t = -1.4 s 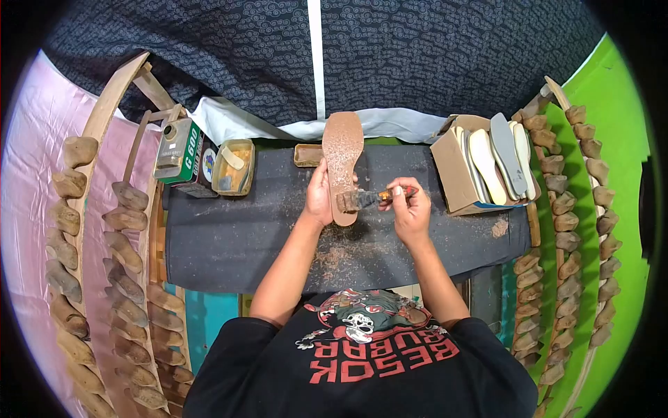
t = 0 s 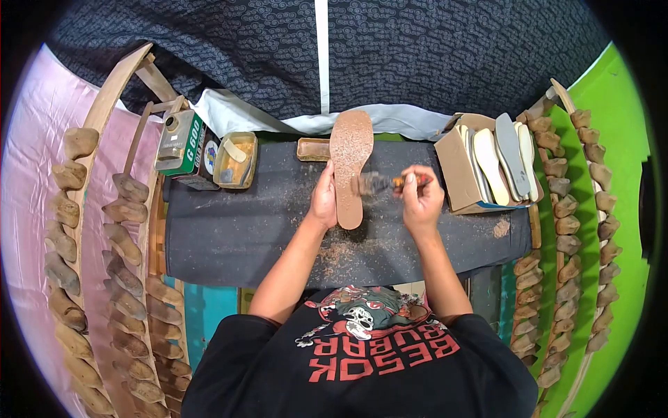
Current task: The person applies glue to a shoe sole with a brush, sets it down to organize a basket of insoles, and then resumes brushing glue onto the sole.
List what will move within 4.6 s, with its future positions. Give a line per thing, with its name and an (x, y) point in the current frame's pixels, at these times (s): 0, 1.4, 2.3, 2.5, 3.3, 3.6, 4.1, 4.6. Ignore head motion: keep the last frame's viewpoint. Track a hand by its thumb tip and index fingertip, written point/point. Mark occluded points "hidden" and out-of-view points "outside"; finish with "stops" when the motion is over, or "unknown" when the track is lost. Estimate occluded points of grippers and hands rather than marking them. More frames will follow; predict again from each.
brown and cream insole: (349, 169) (291, 193) (326, 151) (327, 149) (342, 147) (347, 147) stops
glue brush with orange handle: (388, 183) (333, 148) (372, 173) (371, 187) (379, 173) (377, 167) (375, 168) (382, 173)
left hand: (327, 159)/(352, 155) (271, 193)/(292, 184) (303, 143)/(330, 141) (303, 141)/(331, 141) (318, 135)/(345, 137) (323, 134)/(350, 136) stops
right hand: (408, 175)/(405, 174) (336, 138)/(338, 140) (392, 164)/(389, 163) (394, 172)/(391, 173) (400, 165)/(398, 165) (396, 160)/(392, 160) (398, 160)/(393, 159) (402, 165)/(401, 164)

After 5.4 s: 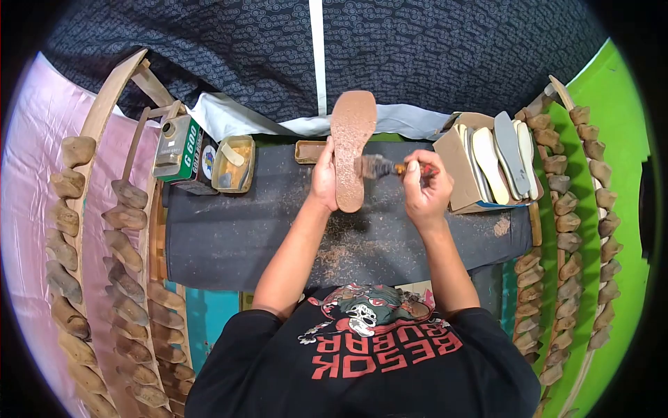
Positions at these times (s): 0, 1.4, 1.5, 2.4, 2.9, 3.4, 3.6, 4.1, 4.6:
brown and cream insole: (350, 152) (356, 156) (357, 156) (361, 171) (363, 182) (357, 190) (355, 189) (350, 191) (308, 212)
glue brush with orange handle: (395, 168) (385, 180) (380, 184) (396, 173) (412, 156) (399, 162) (400, 168) (405, 175) (373, 159)
left hand: (329, 136)/(355, 137) (328, 144)/(357, 145) (331, 146)/(360, 148) (338, 157)/(365, 158) (344, 171)/(370, 178) (335, 178)/(364, 185) (332, 178)/(362, 185) (329, 183)/(357, 187) (286, 207)/(312, 204)
right hand: (410, 163)/(410, 162) (397, 179)/(397, 176) (397, 180)/(397, 175) (413, 162)/(410, 162) (432, 150)/(429, 147) (418, 156)/(416, 155) (419, 158)/(417, 157) (422, 169)/(420, 168) (386, 160)/(384, 157)

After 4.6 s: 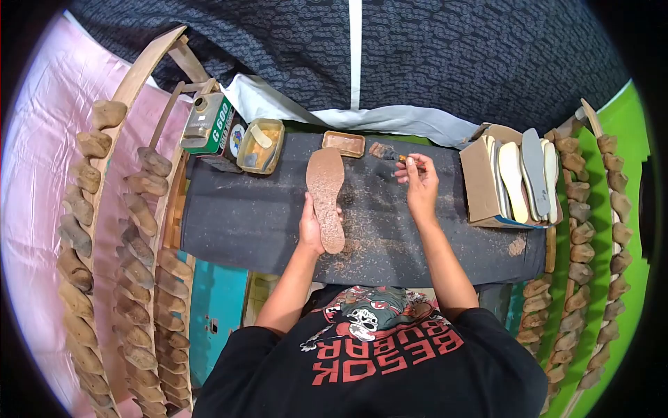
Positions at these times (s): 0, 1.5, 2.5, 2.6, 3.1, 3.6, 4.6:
brown and cream insole: (327, 201) (400, 226) (361, 237) (346, 247) (275, 346) (247, 382) (244, 409)
glue brush with orange handle: (398, 157) (362, 140) stops
left hand: (306, 193)/(332, 193) (377, 205)/(401, 220) (305, 264)/(320, 250) (299, 277)/(314, 265) (249, 371)/(256, 360) (237, 408)/(236, 398) outside
right hand: (410, 160)/(408, 156) (471, 194)/(430, 194) (400, 190)/(382, 205) (380, 198)/(364, 210) (279, 322)/(279, 324) (239, 363)/(242, 365) (238, 398)/(244, 398)

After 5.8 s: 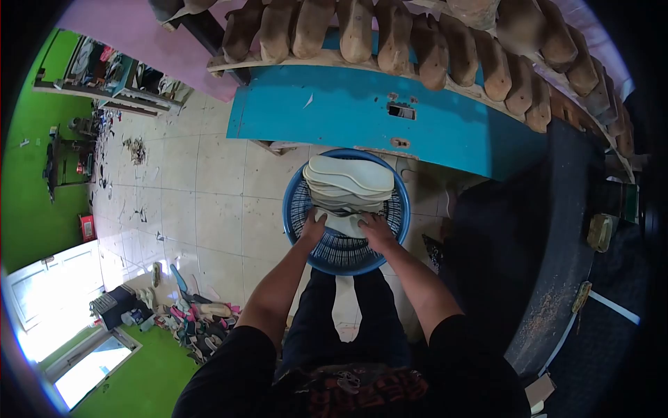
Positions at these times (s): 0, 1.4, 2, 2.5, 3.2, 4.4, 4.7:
left hand: (326, 214)/(314, 206) (333, 269)/(335, 253) (325, 245)/(330, 236) (390, 293)/(392, 285) (510, 349)/(507, 350) outside/(535, 416) (531, 417)/(531, 403)
right hand: (370, 236)/(360, 224) (400, 272)/(399, 261) (388, 367)/(389, 365) (424, 349)/(424, 346) (508, 383)/(510, 380) outside outside

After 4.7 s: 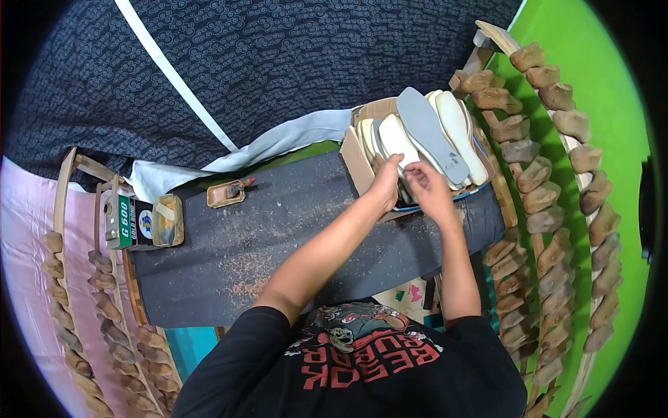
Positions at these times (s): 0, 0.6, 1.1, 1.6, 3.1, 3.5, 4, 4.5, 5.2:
stack of cream and grey insoles: (376, 148) (377, 148) (385, 141) (370, 127) (333, 203) (320, 197) stops
brown and cream insole: hidden hidden hidden hidden (342, 204) (348, 215) (280, 245) (234, 268) (230, 267)
left hand: (402, 154)/(386, 155) (394, 152)/(369, 160) (401, 148)/(370, 138) (388, 144)/(351, 125) (322, 189)/(340, 189) (309, 199)/(313, 198) (269, 233)/(286, 224) (211, 255)/(238, 245) (209, 251)/(235, 244)
right hand: (410, 178)/(407, 170) (390, 186)/(403, 162) (390, 186)/(399, 155) (380, 184)/(391, 139) (349, 239)/(340, 225) (364, 237)/(360, 218) (313, 248)/(306, 235) (239, 190)/(249, 184) (224, 185)/(228, 180)

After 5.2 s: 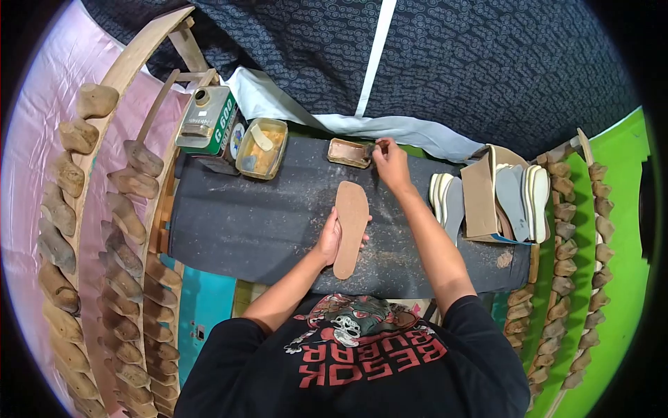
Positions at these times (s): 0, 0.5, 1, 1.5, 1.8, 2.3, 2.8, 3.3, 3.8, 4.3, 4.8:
glue brush with orange handle: (376, 149) (376, 151) (409, 178) (430, 189) (442, 185) (442, 191) (439, 194) (436, 191) (443, 192) (417, 174) (364, 151)
brown and cream insole: (351, 230) (362, 233) (372, 226) (391, 230) (392, 228) (392, 227) (390, 225) (388, 226) (383, 224) (364, 223) (348, 225)
left hand: (334, 205)/(365, 208) (347, 210)/(377, 213) (356, 201)/(387, 206) (376, 205)/(408, 213) (377, 205)/(406, 212) (376, 203)/(408, 210) (374, 202)/(406, 209) (371, 202)/(404, 211) (367, 201)/(400, 208) (346, 202)/(379, 205) (326, 205)/(359, 202)
right hand: (377, 148)/(380, 144) (375, 149)/(378, 145) (427, 173)/(418, 173) (439, 187)/(436, 183) (447, 186)/(446, 181) (443, 195)/(447, 185) (440, 199)/(443, 189) (441, 191)/(441, 185) (448, 192)/(446, 187) (422, 176)/(422, 170) (361, 147)/(362, 143)

